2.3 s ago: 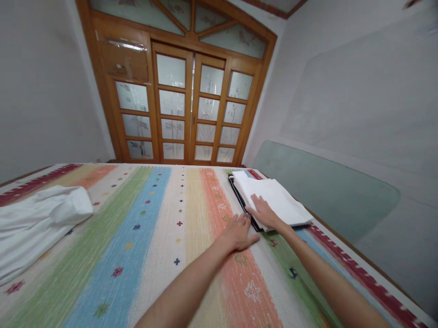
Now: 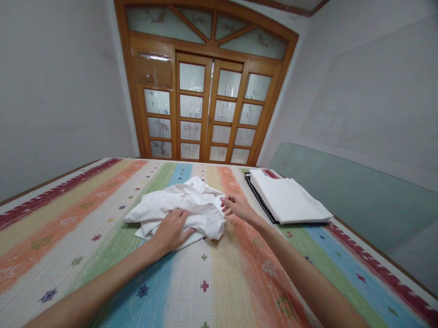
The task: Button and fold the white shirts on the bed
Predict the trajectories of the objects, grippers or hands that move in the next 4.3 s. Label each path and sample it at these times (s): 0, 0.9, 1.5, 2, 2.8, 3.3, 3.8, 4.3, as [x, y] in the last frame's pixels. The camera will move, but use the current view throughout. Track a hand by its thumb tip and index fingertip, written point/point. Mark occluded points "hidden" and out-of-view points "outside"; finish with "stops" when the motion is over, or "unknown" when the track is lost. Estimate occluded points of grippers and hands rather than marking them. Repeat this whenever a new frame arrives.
white long-sleeved button-up shirt: [179, 206] [186, 242] [188, 264] [194, 253] [194, 248] [187, 218] [184, 231] [182, 233]
left hand: [193, 229]/[191, 219] [167, 213]/[172, 193] [185, 265]/[170, 282] [157, 216]/[158, 203] [170, 204]/[173, 198] [125, 185]/[128, 184] [117, 191]/[116, 198] [107, 176]/[102, 177]
right hand: [219, 200]/[222, 207] outside/[176, 320] [234, 220]/[226, 218] [237, 209]/[234, 208] [213, 201]/[212, 200] [238, 179]/[241, 168] [233, 207]/[231, 209] [251, 177]/[250, 175]

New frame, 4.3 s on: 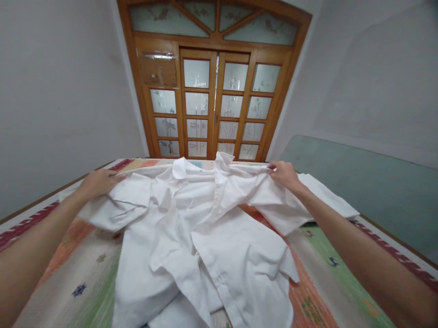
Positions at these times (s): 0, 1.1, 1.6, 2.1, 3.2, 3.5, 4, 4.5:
white long-sleeved button-up shirt: [200, 232] [206, 232] [205, 223] [207, 224] [206, 218] [207, 220] [207, 225] [212, 233]
left hand: [124, 176]/[119, 178] [181, 191]/[182, 186] [182, 186]/[184, 180] [179, 202]/[184, 190] [149, 253]/[151, 239] [144, 225]/[142, 232] [139, 222]/[132, 221] [129, 267]/[132, 252]
right hand: [268, 173]/[266, 171] [232, 192]/[232, 187] [233, 187]/[235, 182] [234, 188]/[235, 184] [279, 260]/[267, 246] [285, 239]/[278, 239] [287, 261]/[277, 260] [326, 249]/[327, 254]

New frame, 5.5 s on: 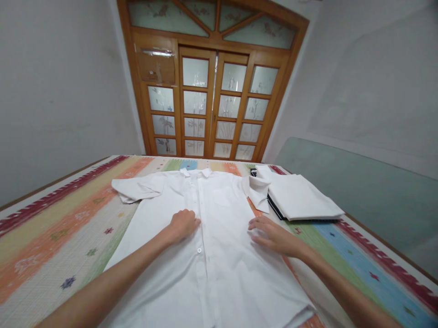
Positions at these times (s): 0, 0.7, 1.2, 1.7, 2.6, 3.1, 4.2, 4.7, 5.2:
left hand: [197, 219]/[191, 223] [204, 221]/[202, 215] [205, 227]/[204, 213] [208, 230]/[206, 214] [217, 276]/[207, 266] [215, 286]/[205, 277] [211, 297]/[196, 291] [210, 320]/[200, 326] [160, 202]/[155, 198]
right hand: [254, 238]/[249, 233] [261, 208]/[259, 202] [254, 195]/[251, 195] [311, 161]/[308, 161] [216, 208]/[214, 206] [201, 207]/[200, 200] [200, 203]/[199, 195] unknown

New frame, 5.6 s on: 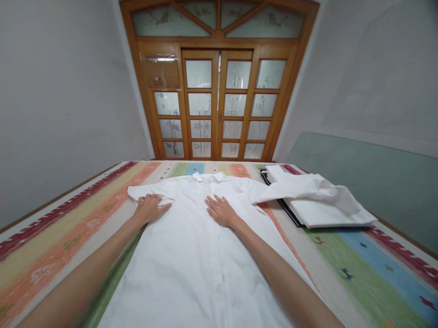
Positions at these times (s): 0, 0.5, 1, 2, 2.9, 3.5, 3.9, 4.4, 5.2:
white long-sleeved button-up shirt: [215, 239] [214, 238] [215, 241] [215, 230] stops
left hand: [169, 204]/[162, 202] [151, 190]/[151, 192] [72, 215]/[64, 227] [200, 184]/[204, 185] [204, 179]/[205, 175] [206, 193]/[206, 187] [205, 192]/[201, 185] [207, 191]/[207, 186] [207, 181]/[207, 182]
right hand: [208, 210]/[204, 201] [208, 209]/[204, 201] [208, 209]/[205, 201] [208, 209]/[210, 199] [215, 205]/[213, 197] [214, 200]/[214, 197] [211, 183]/[214, 184] [214, 180]/[214, 181] [214, 177]/[212, 179]

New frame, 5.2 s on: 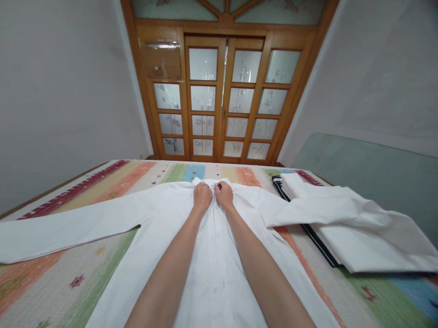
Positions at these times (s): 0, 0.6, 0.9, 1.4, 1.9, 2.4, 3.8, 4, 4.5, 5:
white long-sleeved button-up shirt: [215, 249] [216, 247] [217, 246] [217, 247] [217, 248] [217, 247] [215, 244] [215, 242] [215, 240] [214, 246]
left hand: [208, 189]/[209, 190] [210, 186]/[212, 186] [211, 187]/[213, 188] [210, 188]/[212, 189] [212, 186]/[211, 188] [210, 186]/[211, 188] [212, 188]/[208, 187] [209, 189]/[208, 184] [207, 189]/[209, 192] [208, 199]/[205, 193]

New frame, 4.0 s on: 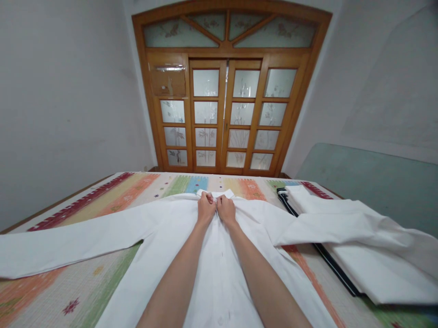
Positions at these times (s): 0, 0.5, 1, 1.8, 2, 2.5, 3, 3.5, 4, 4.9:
white long-sleeved button-up shirt: [219, 262] [219, 260] [218, 268] [217, 275] stops
left hand: [213, 202]/[211, 197] [210, 203]/[213, 206] [212, 213]/[208, 207] [199, 208]/[197, 201] [200, 207]/[197, 199] [200, 207]/[199, 200] [202, 213]/[198, 204] [202, 213]/[199, 204] [202, 208]/[201, 200] [203, 216]/[201, 207]
right hand: [220, 199]/[218, 201] [223, 201]/[220, 203] [222, 204]/[221, 202] [221, 219]/[222, 209] [220, 219]/[222, 209] [219, 217]/[224, 209] [227, 209]/[231, 203] [227, 207]/[231, 199] [229, 207]/[227, 202] [216, 220]/[221, 217]

